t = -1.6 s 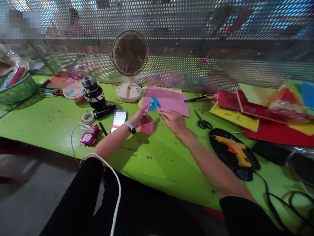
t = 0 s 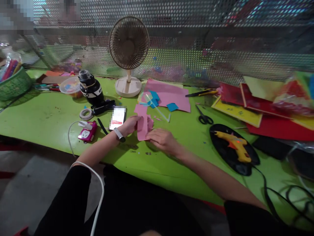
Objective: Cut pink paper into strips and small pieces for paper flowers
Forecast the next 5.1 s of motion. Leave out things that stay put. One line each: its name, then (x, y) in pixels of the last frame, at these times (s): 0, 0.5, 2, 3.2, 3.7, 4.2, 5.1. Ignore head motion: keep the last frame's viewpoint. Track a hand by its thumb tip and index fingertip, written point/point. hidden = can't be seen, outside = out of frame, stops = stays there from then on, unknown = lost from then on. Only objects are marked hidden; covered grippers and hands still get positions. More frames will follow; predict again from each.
yellow and black utility knife: (202, 93) (202, 93) (202, 93) (202, 93) (202, 93) (203, 87) (198, 88)
folded pink paper piece: (142, 128) (155, 125) (156, 128) (156, 115) (158, 112) (154, 113) (147, 109)
left hand: (143, 115)/(144, 118) (154, 135)/(154, 130) (153, 139)/(155, 135) (152, 129)/(148, 132) (153, 130)/(150, 131) (151, 127)/(147, 133) (147, 127)/(145, 124)
right hand: (146, 138)/(142, 140) (154, 129)/(156, 130) (155, 129)/(150, 125) (151, 131)/(148, 136) (152, 130)/(153, 136) (189, 92)/(190, 97) (194, 96)/(200, 91)

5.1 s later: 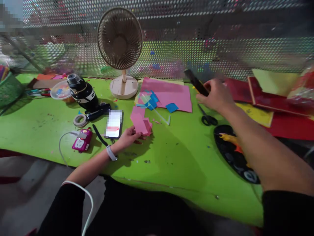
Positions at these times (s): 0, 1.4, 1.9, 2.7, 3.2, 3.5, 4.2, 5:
yellow and black utility knife: (200, 87) (187, 150) (186, 151) (186, 151) (185, 151) (185, 150) (186, 152) (182, 153)
folded pink paper piece: (139, 125) (156, 138) (156, 139) (156, 138) (155, 138) (155, 138) (150, 133) (150, 132)
left hand: (144, 133)/(143, 130) (152, 161)/(159, 139) (153, 161)/(160, 140) (153, 162)/(161, 143) (153, 167)/(163, 147) (154, 172)/(163, 148) (150, 159)/(158, 138) (151, 161)/(157, 138)
right hand: (196, 95)/(202, 90) (181, 150)/(189, 149) (177, 152)/(182, 148) (182, 154)/(181, 148) (182, 154)/(181, 149) (182, 154)/(182, 148) (180, 154)/(180, 148) (177, 155)/(175, 150)

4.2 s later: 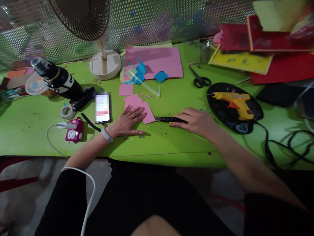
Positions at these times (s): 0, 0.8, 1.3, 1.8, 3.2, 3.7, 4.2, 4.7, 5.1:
yellow and black utility knife: (176, 120) (172, 122) (173, 112) (190, 89) stops
folded pink paper piece: (139, 110) (139, 109) (139, 110) (137, 109) (143, 120) (140, 116) stops
left hand: (143, 136)/(148, 113) (144, 137)/(148, 114) (143, 136)/(147, 113) (142, 132)/(144, 107) (141, 120)/(144, 123) (141, 122)/(146, 120) (142, 124)/(146, 122) stops
right hand: (172, 124)/(172, 118) (168, 126)/(167, 122) (175, 115)/(173, 111) (161, 112)/(159, 96) (146, 129)/(140, 127) (141, 123)/(147, 124) (142, 122)/(147, 124) (141, 122)/(147, 124) (144, 116)/(147, 116)

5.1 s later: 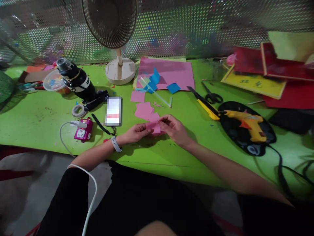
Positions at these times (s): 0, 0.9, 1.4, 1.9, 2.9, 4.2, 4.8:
yellow and black utility knife: (204, 104) (204, 104) (204, 104) (204, 104) (204, 104) (198, 105) (180, 117)
folded pink paper piece: (154, 123) (154, 126) (151, 127) (159, 118) (152, 121) (146, 117) (143, 114)
left hand: (156, 132)/(157, 132) (157, 131)/(155, 134) (155, 135)/(154, 136) (148, 124)/(147, 127) (152, 127)/(148, 128) (145, 117)/(143, 112) (142, 113)/(139, 111)
right hand: (157, 123)/(159, 124) (154, 128)/(156, 134) (153, 131)/(158, 137) (160, 125)/(161, 129) (161, 129)/(161, 131) (196, 108)/(201, 106) (184, 123)/(180, 118)

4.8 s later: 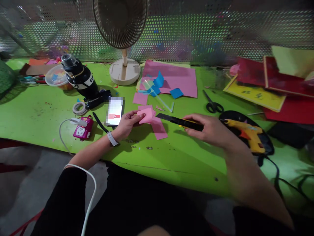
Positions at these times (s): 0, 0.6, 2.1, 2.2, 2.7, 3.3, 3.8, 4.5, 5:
yellow and black utility knife: (183, 123) (177, 124) (180, 131) (182, 130) (177, 131) (190, 125) (200, 122) stops
folded pink paper piece: (145, 116) (147, 118) (153, 122) (153, 121) (154, 122) (148, 113) stops
left hand: (144, 115)/(141, 113) (146, 118)/(144, 116) (149, 121)/(146, 122) (149, 121)/(146, 121) (149, 121)/(146, 123) (144, 112)/(142, 113) (142, 114)/(144, 105) (155, 126)/(154, 132) (154, 126)/(151, 130)
right hand: (185, 129)/(182, 123) (182, 131)/(176, 125) (179, 134)/(169, 127) (180, 134)/(170, 127) (175, 135)/(166, 127) (192, 131)/(185, 125) (163, 138)/(159, 120) (158, 145)/(149, 140) (160, 137)/(154, 136)

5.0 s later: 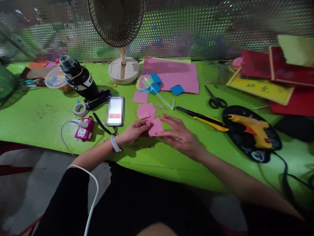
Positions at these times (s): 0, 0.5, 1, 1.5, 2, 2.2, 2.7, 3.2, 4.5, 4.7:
yellow and black utility knife: (202, 119) (202, 119) (202, 119) (202, 119) (202, 119) (202, 119) (202, 119) (202, 119) (185, 120) (185, 120)
folded pink paper piece: (155, 127) (157, 128) (157, 129) (159, 132) (159, 129) (159, 129) (158, 130) (156, 121) (150, 117) (150, 117)
left hand: (155, 125)/(152, 129) (159, 132)/(159, 132) (158, 132)/(157, 132) (159, 134)/(159, 128) (158, 131)/(152, 133) (159, 133)/(156, 133) (160, 138)/(156, 140) (155, 126)/(153, 126) (148, 117)/(147, 121) (148, 117)/(146, 121)
right hand: (162, 136)/(155, 135) (158, 130)/(159, 134) (158, 130)/(160, 134) (161, 127)/(164, 130) (158, 132)/(157, 134) (157, 134)/(156, 136) (158, 135)/(162, 139) (178, 123)/(180, 124) (190, 125)/(190, 119) (190, 126)/(190, 119)

